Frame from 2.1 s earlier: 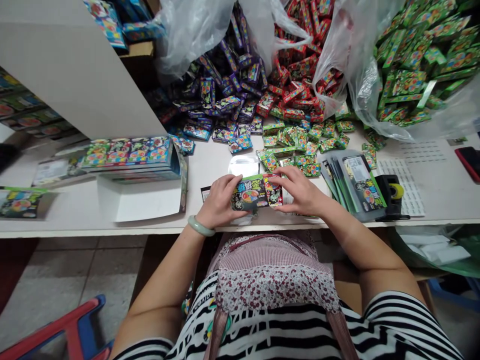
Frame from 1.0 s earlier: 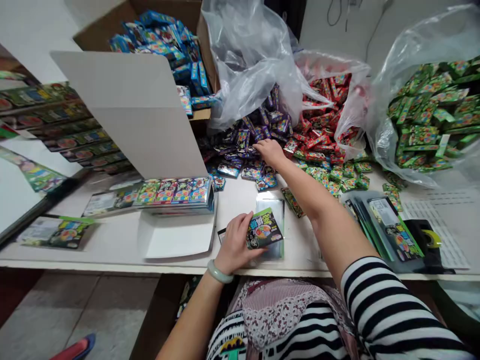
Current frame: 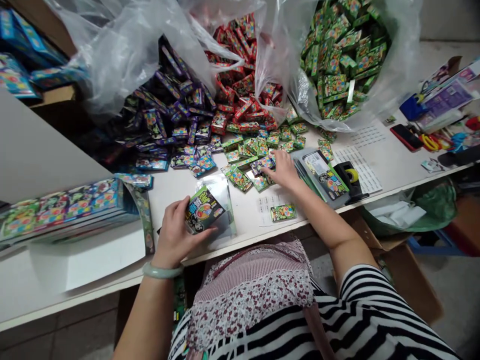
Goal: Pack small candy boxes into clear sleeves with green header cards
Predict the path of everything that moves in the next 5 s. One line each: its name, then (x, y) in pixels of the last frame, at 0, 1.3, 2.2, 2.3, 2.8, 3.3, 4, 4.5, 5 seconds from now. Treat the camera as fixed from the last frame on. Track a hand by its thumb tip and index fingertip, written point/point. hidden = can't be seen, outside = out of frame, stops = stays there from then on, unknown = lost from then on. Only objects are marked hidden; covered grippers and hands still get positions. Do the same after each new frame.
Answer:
clear sleeve with green header card: (203, 209) (216, 213) (194, 220) (197, 219) (206, 214) (207, 215) (213, 212) (230, 231) (231, 239)
purple candy box: (262, 165) (224, 206) hidden hidden hidden hidden hidden hidden hidden
blue candy box: (203, 166) (203, 166) (232, 169) (244, 165) (257, 174) (245, 186) (226, 202) (228, 208) (226, 216)
left hand: (216, 226)/(194, 195) (223, 231)/(205, 199) (205, 235)/(179, 205) (209, 234)/(185, 204) (216, 232)/(195, 200) (217, 231)/(196, 199) (222, 231)/(200, 201) (219, 229)/(202, 210) (212, 225)/(211, 218)
right hand: (261, 167)/(268, 151) (232, 216)/(216, 193) (238, 169)/(233, 163) (252, 169)/(246, 164) (256, 185)/(257, 166) (246, 204)/(244, 193) (230, 230)/(217, 196) (238, 212)/(243, 188) (239, 214)/(237, 211)

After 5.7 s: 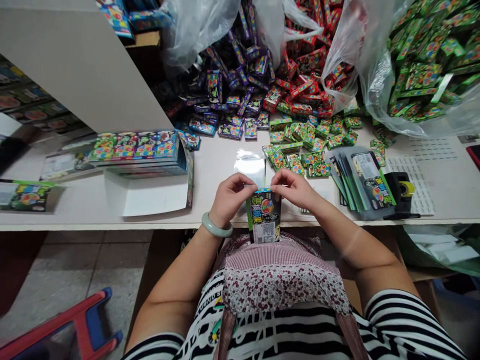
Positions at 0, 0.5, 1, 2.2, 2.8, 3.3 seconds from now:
clear sleeve with green header card: (264, 215) (266, 217) (267, 212) (264, 216) (260, 220) (127, 147)
left hand: (258, 187)/(252, 188) (256, 197)/(257, 192) (255, 191)/(254, 188) (263, 192)/(254, 189) (252, 223)/(253, 209) (133, 158)/(140, 137)
right hand: (269, 188)/(274, 187) (272, 196)/(271, 198) (315, 185)/(312, 187) (262, 183)/(264, 184) (263, 188)/(261, 185) (255, 189)/(254, 188)

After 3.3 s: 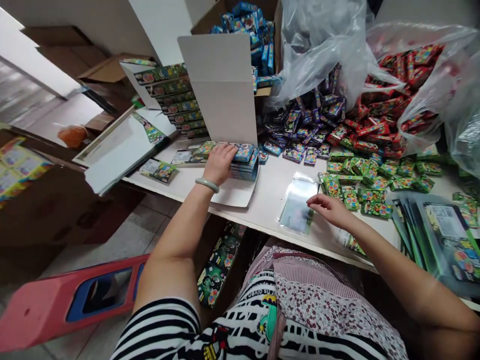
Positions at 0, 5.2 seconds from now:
left hand: (230, 161)/(238, 148) (307, 212)/(302, 182)
right hand: (309, 206)/(307, 206) (327, 218)/(332, 191)

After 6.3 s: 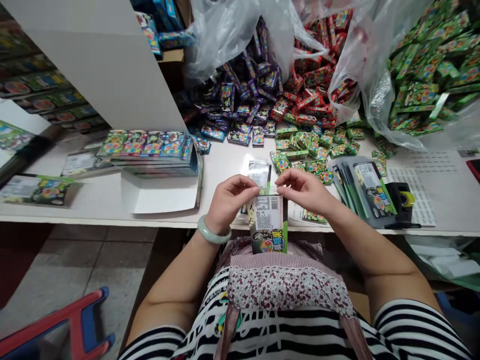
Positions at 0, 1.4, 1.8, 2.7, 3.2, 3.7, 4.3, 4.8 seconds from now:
clear sleeve with green header card: (268, 223) (267, 219) (268, 220) (265, 224) (262, 223) (266, 221) (245, 190) (242, 190)
green candy box: hidden hidden hidden hidden hidden hidden (326, 177) (276, 188)
left hand: (261, 190)/(256, 189) (252, 194)/(248, 191) (254, 194)/(250, 192) (257, 196)/(256, 198) (262, 198)/(255, 196) (257, 198)/(258, 189) (227, 190)/(220, 182) (264, 184)/(277, 192)
right hand: (275, 191)/(278, 187) (311, 194)/(309, 194) (316, 194)/(316, 195) (261, 191)/(268, 194) (259, 190)/(263, 194) (270, 191)/(266, 188) (322, 179)/(326, 176) (286, 193)/(283, 191)

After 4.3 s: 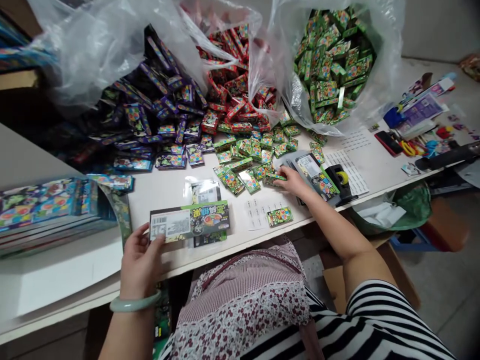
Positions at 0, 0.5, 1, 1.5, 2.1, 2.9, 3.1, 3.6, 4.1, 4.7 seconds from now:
clear sleeve with green header card: (191, 222) (176, 229) (176, 229) (202, 224) (201, 224) (205, 224) (197, 222) (189, 223) (193, 225) (204, 222)
green candy box: (275, 180) (217, 214) (211, 214) (240, 198) (232, 213) (218, 218) hidden hidden hidden hidden
red candy box: (210, 122) (210, 122) (210, 122) (210, 122) (210, 122) (210, 122) (210, 122) (208, 127) (244, 173) (247, 181)
left hand: (165, 232)/(155, 224) (199, 215)/(223, 216) (210, 223)/(209, 214) (209, 243)/(198, 206) (200, 242)/(192, 206) (213, 240)/(196, 209) (204, 239)/(183, 209) (195, 237)/(172, 208) (201, 239)/(180, 208) (208, 239)/(192, 206)
right hand: (273, 183)/(275, 178) (229, 216)/(226, 214) (227, 229)/(216, 203) (241, 215)/(234, 190) (239, 228)/(224, 208) (225, 226)/(215, 208) (224, 187)/(218, 181) (207, 128)/(204, 121) (248, 176)/(252, 168) (255, 191)/(240, 174)

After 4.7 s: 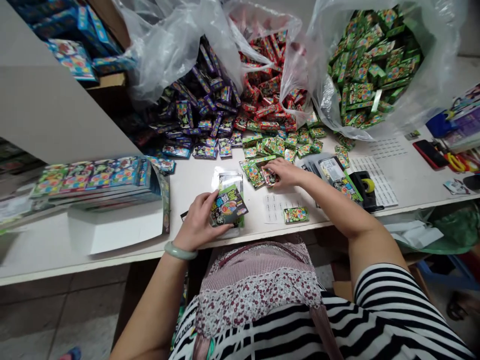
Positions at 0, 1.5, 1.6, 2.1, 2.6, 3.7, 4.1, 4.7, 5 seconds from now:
clear sleeve with green header card: (228, 206) (215, 206) (213, 208) (217, 204) (218, 202) (224, 203) (227, 202) (232, 206) (231, 201)
purple candy box: (225, 148) (222, 148) (223, 149) (220, 147) (269, 164) (271, 175) (267, 173) (251, 200) (243, 194)
left hand: (230, 222)/(220, 191) (223, 223)/(205, 192) (220, 222)/(202, 191) (222, 220)/(207, 188) (222, 218)/(206, 186) (229, 220)/(215, 188) (231, 218)/(217, 186) (235, 223)/(224, 189) (237, 219)/(223, 187)
right hand: (275, 186)/(263, 168) (228, 160)/(222, 144) (226, 159)/(223, 148) (224, 161)/(214, 138) (275, 166)/(280, 166) (274, 188)/(264, 166) (264, 189)/(259, 163) (252, 219)/(235, 191) (243, 209)/(241, 194)

